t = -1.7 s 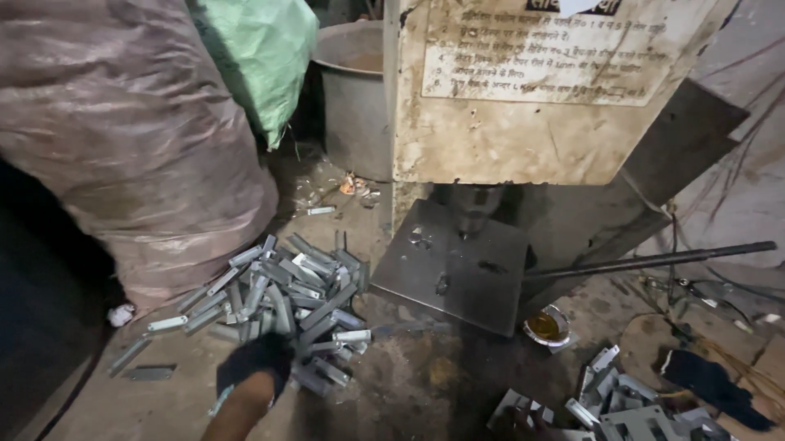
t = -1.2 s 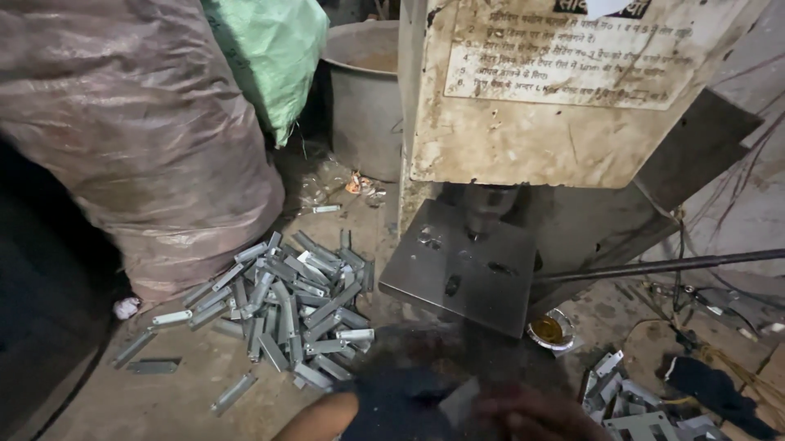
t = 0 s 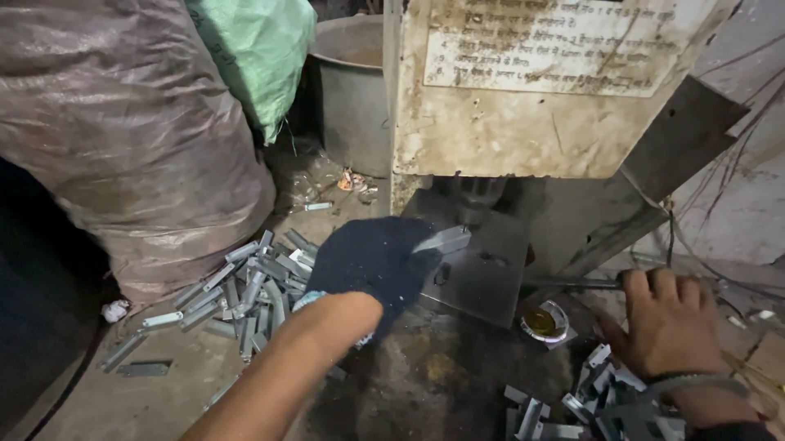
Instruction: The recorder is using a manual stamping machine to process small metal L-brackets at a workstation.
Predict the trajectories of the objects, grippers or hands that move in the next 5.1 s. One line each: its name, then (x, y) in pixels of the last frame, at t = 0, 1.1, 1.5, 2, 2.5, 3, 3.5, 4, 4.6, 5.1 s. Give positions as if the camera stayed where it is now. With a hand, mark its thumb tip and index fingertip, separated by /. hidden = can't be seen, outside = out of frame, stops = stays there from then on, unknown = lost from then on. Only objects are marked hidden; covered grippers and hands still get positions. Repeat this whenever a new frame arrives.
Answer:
long dark metal press lever: (617, 284) (599, 293) (583, 304) (599, 298) (642, 262) (641, 265) (639, 265) (635, 266) (599, 293) (583, 301)
small gray metal L-bracket: (443, 241) (440, 230) (440, 228) (441, 230) (439, 229) (438, 231) (433, 242) (444, 262) (444, 242) (442, 235)
left hand: (435, 258)/(434, 227) (428, 240)/(440, 204) (428, 235)/(426, 203) (423, 234)/(404, 219) (425, 240)/(437, 211) (423, 237)/(430, 208) (429, 257)/(428, 230) (438, 264)/(434, 248) (434, 248)/(433, 232) (432, 237)/(437, 213)
right hand: (605, 319)/(638, 279) (581, 327)/(622, 285) (568, 348)/(595, 301) (594, 319)/(609, 304) (629, 281)/(643, 252) (631, 283)/(643, 251) (623, 285)/(643, 257) (620, 287)/(639, 256) (587, 325)/(610, 291) (572, 336)/(596, 299)

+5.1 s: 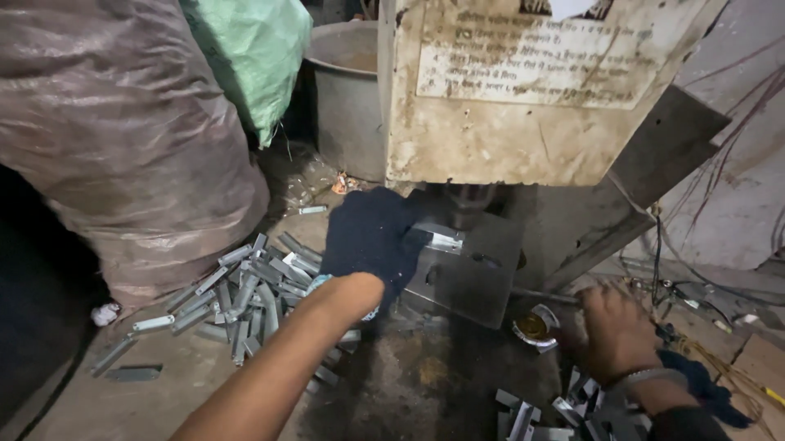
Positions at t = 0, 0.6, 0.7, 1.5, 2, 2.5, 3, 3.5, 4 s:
long dark metal press lever: (573, 300) (551, 311) (566, 305) (624, 265) (620, 265) (619, 270) (588, 291) (571, 300) (553, 313)
small gray metal L-bracket: (434, 236) (433, 231) (434, 234) (425, 245) (340, 231) (434, 252) (434, 241) (434, 232) (434, 230)
left hand: (424, 238)/(428, 214) (424, 230)/(409, 208) (424, 233)/(406, 213) (422, 255)/(401, 221) (341, 213)/(345, 196) (431, 255)/(416, 241) (432, 244)/(421, 225) (424, 231)/(420, 203) (423, 227)/(413, 204)
right hand: (562, 335)/(585, 298) (554, 342)/(566, 312) (575, 333)/(585, 309) (605, 290)/(631, 251) (599, 289)/(630, 252) (598, 295)/(628, 257) (570, 325)/(604, 292) (560, 344)/(591, 303) (623, 318)/(646, 293)

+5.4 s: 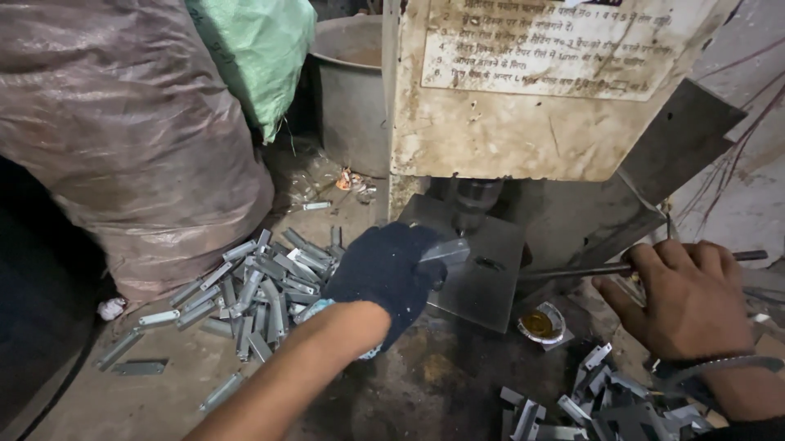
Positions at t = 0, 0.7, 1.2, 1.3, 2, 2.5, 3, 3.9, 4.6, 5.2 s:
long dark metal press lever: (630, 267) (593, 292) (564, 308) (562, 309) (649, 264) (649, 264) (586, 305) (555, 313) (636, 273) (634, 280)
small gray metal L-bracket: (442, 255) (441, 232) stops
left hand: (439, 267)/(437, 238) (435, 244)/(432, 210) (442, 244)/(429, 214) (446, 245)/(431, 218) (440, 253)/(439, 212) (442, 254)/(437, 218) (448, 253)/(433, 219) (447, 242)/(427, 212) (448, 251)/(440, 215) (450, 249)/(436, 215)
right hand: (607, 290)/(640, 260) (571, 323)/(606, 291) (575, 326)/(586, 303) (576, 326)/(583, 303) (586, 367)/(583, 339) (583, 384)/(588, 361) (583, 332)/(603, 313) (563, 336)/(579, 317) (633, 290)/(653, 264) (628, 300)/(645, 273)

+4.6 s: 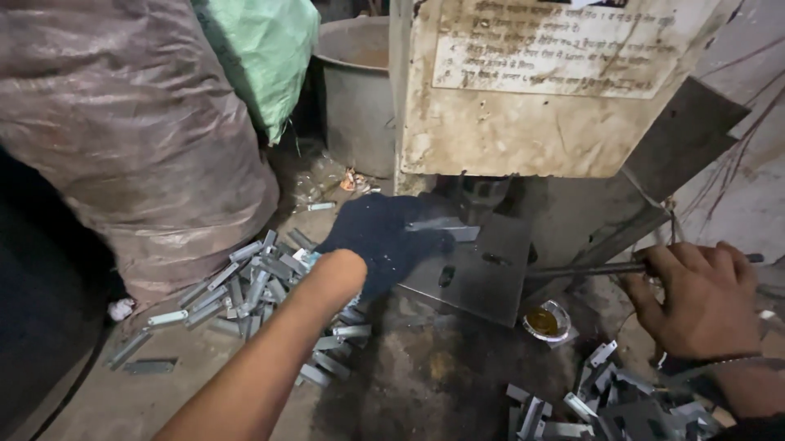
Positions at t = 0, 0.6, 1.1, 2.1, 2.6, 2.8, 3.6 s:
long dark metal press lever: (638, 267) (636, 274) (559, 312) (551, 316) (552, 315) (549, 316) (588, 304)
right hand: (635, 284)/(654, 258) (630, 293)/(647, 267) (557, 332)/(568, 320) (538, 341)/(549, 316) (538, 340)/(553, 319) (540, 342)/(552, 321) (587, 322)/(602, 308)

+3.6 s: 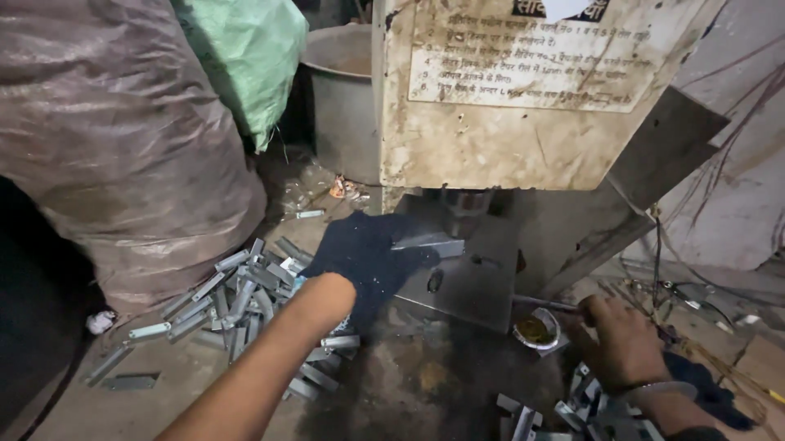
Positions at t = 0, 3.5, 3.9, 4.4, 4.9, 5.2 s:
long dark metal press lever: (574, 309) (637, 258) (637, 258) (637, 258) (590, 292) (583, 296)
small gray metal L-bracket: (429, 245) (518, 400) hidden hidden hidden hidden
small gray metal L-bracket: hidden hidden (501, 408) (435, 266) (438, 255) (436, 249)
left hand: (434, 258)/(423, 225) (332, 316)/(348, 313) (422, 346)/(433, 321) (427, 273)/(421, 259) (434, 275)/(422, 246) (427, 251)/(417, 234)
right hand: (573, 327)/(587, 312) (529, 418)/(520, 410) (569, 379)/(547, 386) (566, 308)/(573, 278) (571, 322)/(598, 287) (563, 329)/(592, 291)

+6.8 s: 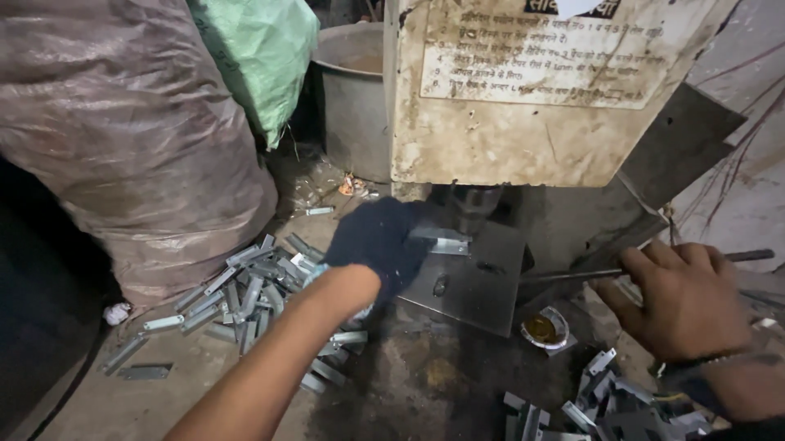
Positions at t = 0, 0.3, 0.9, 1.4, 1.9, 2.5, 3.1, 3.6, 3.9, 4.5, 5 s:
long dark metal press lever: (635, 269) (635, 270) (631, 270) (606, 285) (589, 296) (579, 304) (569, 310) (632, 272) stops
small gray metal L-bracket: (440, 240) (449, 252) (446, 257) (447, 247) (441, 239) (443, 235) (441, 234) (435, 244) (437, 252) (426, 258) (448, 252)
left hand: (428, 243)/(436, 220) (440, 260)/(435, 252) (440, 271)/(431, 235) (440, 260)/(435, 238) (434, 250)/(425, 220) (437, 246)/(426, 218) (428, 239)/(417, 215) (432, 259)/(420, 204) (433, 270)/(413, 207) (439, 266)/(411, 200) (461, 260)/(440, 200)
right hand: (606, 295)/(625, 262) (601, 292)/(625, 263) (596, 294)/(621, 259) (586, 314)/(610, 278) (576, 326)/(602, 299) (572, 332)/(587, 302) (560, 331)/(573, 307) (605, 299)/(625, 260) (604, 300)/(626, 256) (601, 300)/(627, 259) (599, 301)/(628, 266)

